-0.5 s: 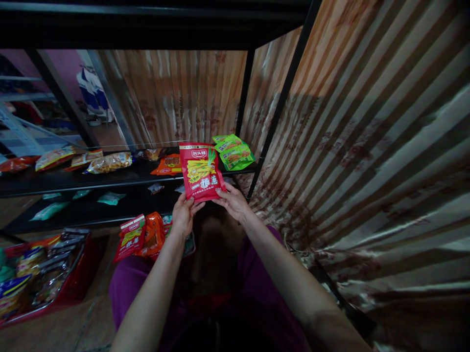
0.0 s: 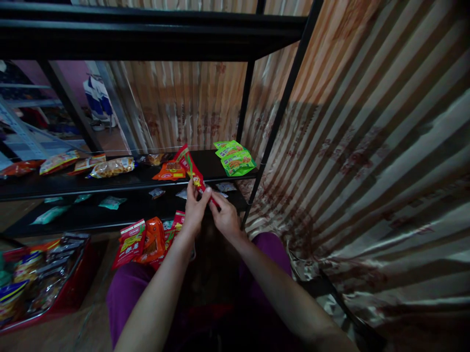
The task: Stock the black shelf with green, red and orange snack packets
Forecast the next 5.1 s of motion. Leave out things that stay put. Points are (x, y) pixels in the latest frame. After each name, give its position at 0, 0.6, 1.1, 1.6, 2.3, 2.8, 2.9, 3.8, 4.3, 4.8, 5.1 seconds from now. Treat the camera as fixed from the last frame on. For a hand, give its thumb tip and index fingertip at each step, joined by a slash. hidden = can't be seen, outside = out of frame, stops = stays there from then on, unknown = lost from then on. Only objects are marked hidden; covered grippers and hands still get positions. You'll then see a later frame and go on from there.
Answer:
red snack packet with yellow sticks pictured: (192, 169) (197, 191) (200, 200) (200, 200) (192, 191) (186, 188) (186, 188) (188, 186) (191, 189) (205, 183) (202, 188)
left hand: (209, 190)/(196, 179) (190, 200)/(191, 196) (187, 195)/(192, 197) (187, 198)/(192, 199) (182, 197)/(184, 193) (178, 193)/(179, 191) (178, 193)/(179, 191) (180, 189)/(183, 186) (187, 191)/(191, 189) (190, 194)/(188, 191) (192, 193)/(190, 194)
right hand: (209, 203)/(206, 191) (216, 192)/(214, 189) (216, 198)/(214, 197) (217, 193)/(215, 194) (211, 196)/(211, 194) (214, 196)/(212, 199) (215, 196)/(214, 198) (212, 207)/(205, 195) (194, 227)/(199, 197) (219, 200)/(214, 197) (218, 204)/(215, 201)

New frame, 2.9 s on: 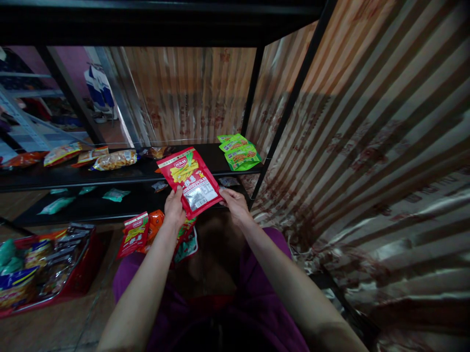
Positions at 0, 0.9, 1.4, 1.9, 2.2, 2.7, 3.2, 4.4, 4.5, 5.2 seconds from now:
red snack packet with yellow sticks pictured: (190, 182) (192, 180) (195, 182) (209, 177) (206, 181) (207, 187) (205, 196) (204, 174) (204, 169) (209, 154)
left hand: (182, 186)/(183, 185) (184, 182)/(187, 180) (191, 185)/(195, 182) (194, 187)/(191, 184) (196, 186)/(193, 187) (196, 190)/(194, 189) (193, 197)/(192, 198) (193, 175)/(193, 174) (195, 171)/(195, 170) (208, 162)/(202, 160)
right hand: (220, 190)/(218, 192) (216, 201)/(209, 189) (198, 221)/(203, 191) (224, 194)/(219, 192) (222, 199)/(220, 195) (225, 196)/(224, 194) (221, 186)/(222, 186) (221, 183)/(218, 183) (222, 177)/(219, 177) (227, 160)/(226, 159)

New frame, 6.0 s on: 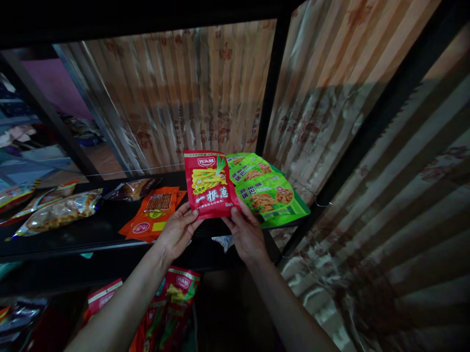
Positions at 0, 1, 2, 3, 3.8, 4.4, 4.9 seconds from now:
red snack packet with yellow sticks pictured: (210, 185) (205, 182) (202, 174) (211, 166) (209, 170) stops
left hand: (199, 211)/(195, 202) (191, 212)/(186, 212) (194, 194)/(190, 189) (205, 180)/(202, 174) (205, 182)/(202, 175) unknown
right hand: (234, 207)/(237, 196) (229, 214)/(231, 201) (239, 214)/(234, 204) (218, 184)/(222, 175) (213, 188)/(215, 178) stops

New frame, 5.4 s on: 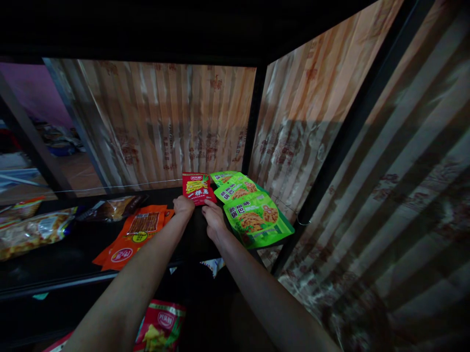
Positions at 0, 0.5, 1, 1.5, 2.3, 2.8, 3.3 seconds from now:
left hand: (190, 203)/(187, 202) (192, 204)/(192, 202) (164, 253)/(170, 238) outside unknown
right hand: (202, 209)/(203, 200) (200, 210)/(200, 201) (164, 267)/(160, 248) outside outside/(117, 347) outside outside

